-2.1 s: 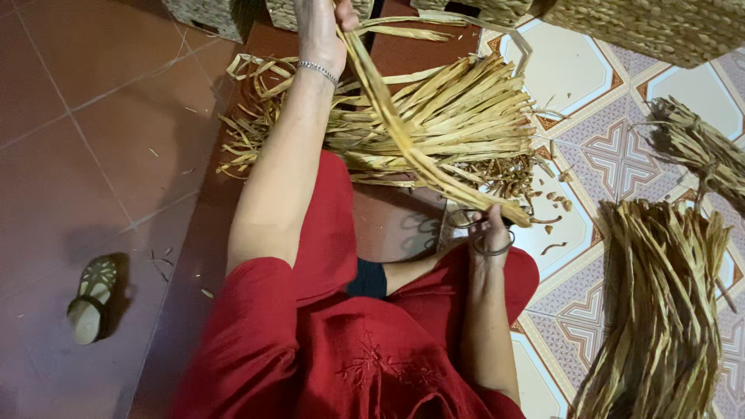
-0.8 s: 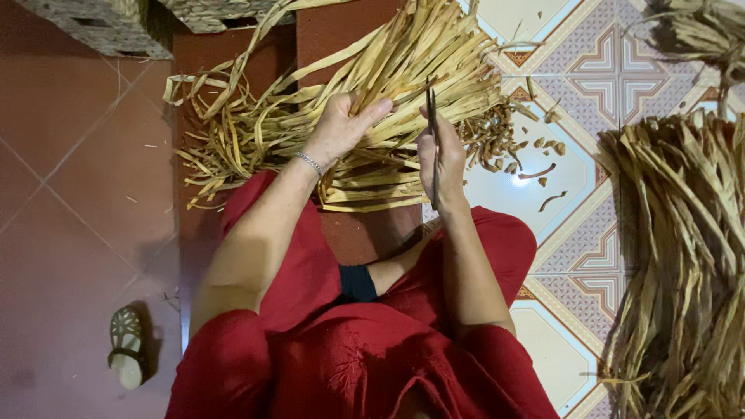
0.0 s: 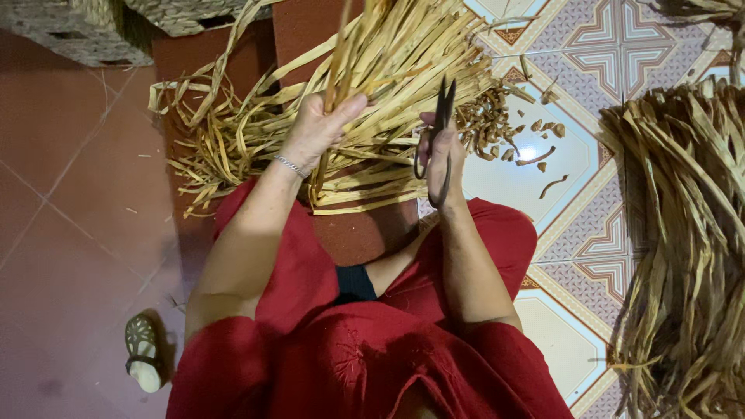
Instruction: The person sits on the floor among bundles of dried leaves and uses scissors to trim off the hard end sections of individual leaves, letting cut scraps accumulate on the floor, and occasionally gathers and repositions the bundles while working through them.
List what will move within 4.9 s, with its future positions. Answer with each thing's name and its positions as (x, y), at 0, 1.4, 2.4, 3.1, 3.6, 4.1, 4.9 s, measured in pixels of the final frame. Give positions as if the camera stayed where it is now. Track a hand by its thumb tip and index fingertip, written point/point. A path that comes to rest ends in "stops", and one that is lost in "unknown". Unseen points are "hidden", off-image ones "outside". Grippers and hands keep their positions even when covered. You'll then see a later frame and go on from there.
black metal scissors: (440, 133) (456, 128) (477, 122) (468, 132) (465, 131) (490, 124) (483, 130)
bunch of long dried leaves: (332, 119) (348, 125) (355, 136) (357, 126) (362, 132) stops
left hand: (361, 101)/(364, 109) (379, 131)/(378, 132) (383, 151)/(377, 152) (382, 136)/(382, 132) (384, 138)/(383, 127) (385, 139)/(382, 128) (358, 140)/(374, 127)
right hand: (447, 131)/(421, 123) (447, 129)/(448, 101) (492, 117)/(460, 107) (486, 141)/(446, 114) (477, 135)/(441, 116) (501, 129)/(463, 115) (475, 124)/(477, 109)

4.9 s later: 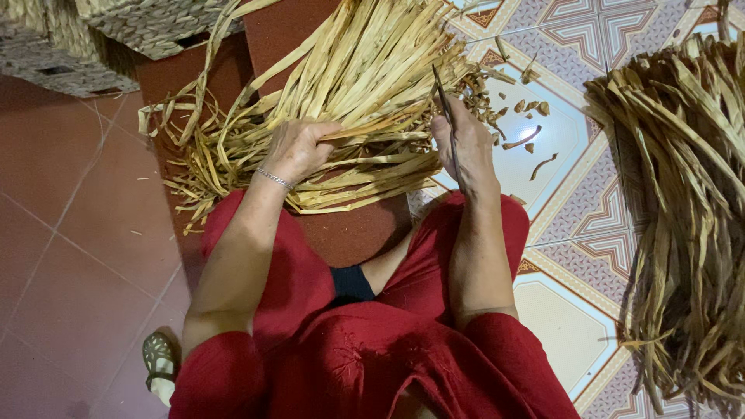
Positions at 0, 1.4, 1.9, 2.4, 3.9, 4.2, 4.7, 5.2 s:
black metal scissors: (448, 119) (381, 164) hidden hidden (611, 282) (520, 151) (459, 109) (459, 112)
bunch of long dried leaves: (332, 135) (371, 136) hidden hidden (614, 216) (585, 220) stops
left hand: (328, 142)/(342, 127) (339, 161)/(370, 173) (266, 107)/(291, 83) (327, 116)/(339, 96) (336, 114)/(336, 105) (351, 133)/(350, 132) (342, 110)/(324, 91) (329, 118)/(329, 116)
right hand: (437, 113)/(441, 98) (359, 163)/(365, 160) unknown

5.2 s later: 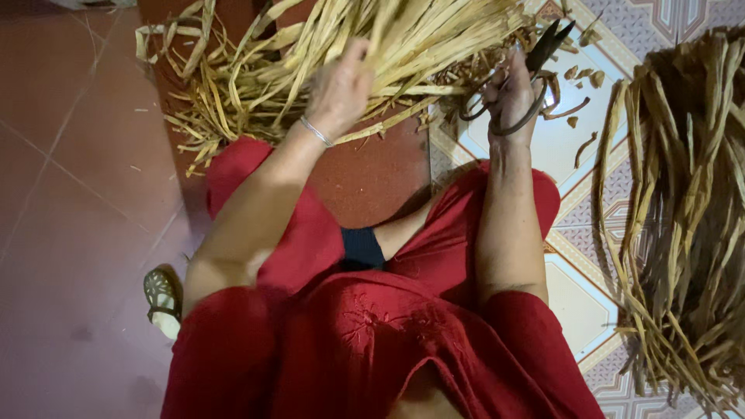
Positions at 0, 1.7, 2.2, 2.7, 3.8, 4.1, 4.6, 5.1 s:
black metal scissors: (521, 74) (665, 128) (409, 126) (385, 123) (433, 86) stops
bunch of long dried leaves: (378, 42) (443, 87) (396, 90) (364, 86) stops
left hand: (367, 65)/(366, 62) (315, 114)/(320, 100) (385, 85)/(365, 32) (371, 62)/(370, 50) (396, 64)/(386, 54) (396, 67)/(388, 50) (397, 65)/(389, 42) (394, 73)/(389, 47)
right hand: (519, 47)/(503, 56) (713, 107)/(691, 94) (377, 125)/(389, 103) (360, 132)/(366, 122) (433, 81)/(418, 73) (435, 81)/(425, 73) (441, 87)/(426, 100) (445, 87)/(424, 90)

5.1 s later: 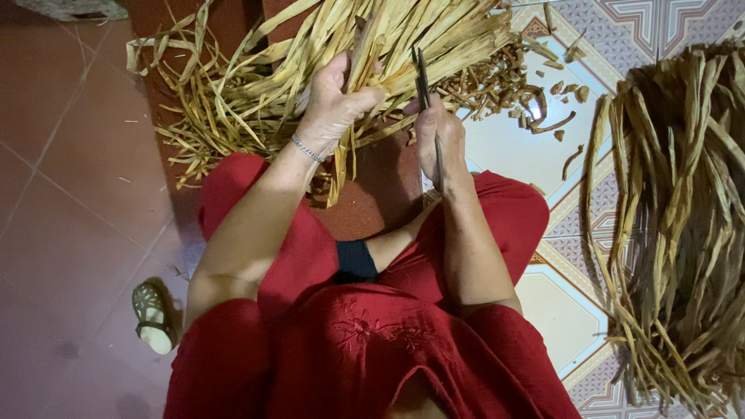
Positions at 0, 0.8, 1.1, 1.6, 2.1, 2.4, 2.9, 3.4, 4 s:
black metal scissors: (426, 105) (466, 103) (470, 104) (439, 113) (422, 121) (423, 124) (421, 128) (428, 119) (419, 126)
bunch of long dried leaves: (352, 102) (406, 121) (396, 127) (387, 121) (373, 123) (370, 126) (365, 124) (365, 127) (357, 125)
left hand: (383, 93)/(378, 68) (418, 134)/(407, 95) (416, 116)/(412, 89) (401, 95)/(400, 79) (392, 82)/(390, 78) (398, 91)/(393, 84) (396, 92)/(392, 83) (400, 102)/(395, 91) (395, 91)/(389, 85)
right hand: (433, 108)/(413, 109) (439, 94)/(445, 92) (448, 94)/(451, 93) (411, 108)/(411, 111) (409, 109)/(401, 106) (413, 113)/(414, 99) (413, 116)/(412, 111) (425, 115)/(417, 127) (417, 119)/(410, 114)

